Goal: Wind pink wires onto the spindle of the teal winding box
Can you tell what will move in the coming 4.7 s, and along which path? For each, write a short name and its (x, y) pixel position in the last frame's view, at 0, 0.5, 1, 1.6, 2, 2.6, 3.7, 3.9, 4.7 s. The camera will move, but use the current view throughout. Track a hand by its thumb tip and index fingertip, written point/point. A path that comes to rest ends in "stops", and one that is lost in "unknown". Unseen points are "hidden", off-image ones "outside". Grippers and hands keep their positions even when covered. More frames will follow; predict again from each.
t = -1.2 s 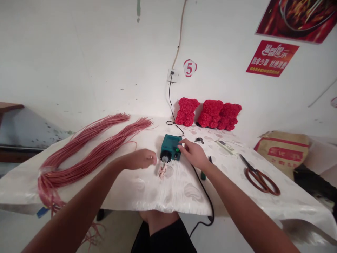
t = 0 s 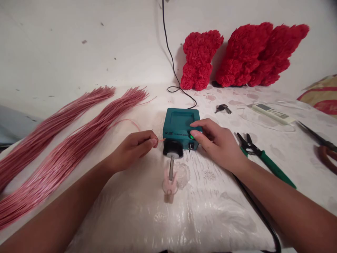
single pink wire: (128, 120) (126, 121) (124, 121) (124, 121) hidden hidden (122, 129) (122, 129) (124, 127)
left hand: (156, 139)/(152, 150) (159, 144)/(156, 154) (162, 143)/(156, 152) (165, 146)/(158, 151) unknown
right hand: (193, 133)/(191, 129) (193, 133)/(191, 129) (192, 133)/(189, 127) (192, 129)/(188, 122) (192, 130)/(190, 118) (192, 132)/(189, 122) (194, 133)/(188, 126) stops

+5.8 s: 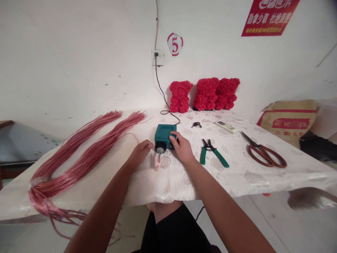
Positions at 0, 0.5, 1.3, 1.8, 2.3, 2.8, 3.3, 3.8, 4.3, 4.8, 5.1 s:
left hand: (155, 144)/(155, 147) (156, 146)/(156, 147) (156, 147)/(156, 149) (155, 147)/(155, 148) (151, 145)/(151, 146) (150, 141)/(149, 144) (151, 143)/(150, 146) (153, 144)/(152, 147) (154, 146)/(152, 149) (156, 146)/(154, 148) (158, 144)/(156, 147)

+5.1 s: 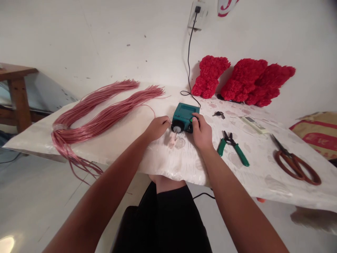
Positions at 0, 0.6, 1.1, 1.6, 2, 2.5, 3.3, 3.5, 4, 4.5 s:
single pink wire: (150, 106) (149, 106) (149, 104) (147, 106) (152, 122) (157, 129) (157, 131) stops
left hand: (174, 122)/(170, 125) (176, 120)/(172, 125) (169, 116)/(167, 120) (159, 135)/(158, 149) (152, 185)/(158, 189) (156, 200)/(164, 204) (160, 204)/(166, 206) (160, 205)/(166, 208) (160, 205)/(166, 207) (163, 209)/(169, 213)
right hand: (195, 118)/(192, 115) (194, 118)/(192, 115) (191, 122)/(187, 116) (187, 127)/(180, 121) (184, 185)/(175, 183) (176, 205)/(170, 205) (175, 206)/(172, 209) (175, 207)/(172, 210) (175, 207)/(172, 210) (179, 212)/(177, 216)

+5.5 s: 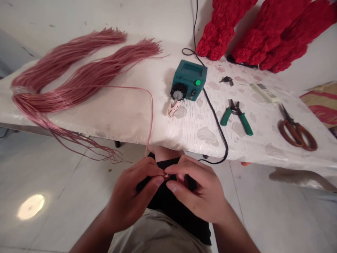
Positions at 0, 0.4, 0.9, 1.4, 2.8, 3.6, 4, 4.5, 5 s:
single pink wire: (151, 93) (151, 90) (152, 84) (144, 95) (161, 120) (154, 124) (154, 125) (155, 123) (152, 124)
left hand: (161, 176)/(165, 183) (161, 179)/(167, 180) (163, 211)/(175, 238) (154, 231)/(157, 248) outside outside outside outside outside
right hand: (169, 182)/(165, 175) (174, 183)/(171, 189) (181, 222)/(178, 238) (167, 235)/(172, 243) outside outside outside outside outside/(166, 252)

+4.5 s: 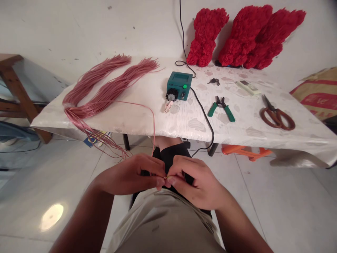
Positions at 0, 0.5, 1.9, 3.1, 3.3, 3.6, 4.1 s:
single pink wire: (152, 110) (150, 110) (149, 111) (143, 82) stops
left hand: (167, 182)/(162, 195) (164, 181)/(158, 193) (168, 175)/(157, 189) (158, 114)/(160, 119) (158, 113)/(159, 119) (158, 114)/(160, 120) (162, 117)/(164, 124)
right hand: (171, 179)/(171, 184) (168, 179)/(160, 171) (182, 176)/(175, 180) (174, 102)/(170, 102) (174, 101)/(167, 101) (173, 105)/(166, 101) (170, 105)/(165, 101)

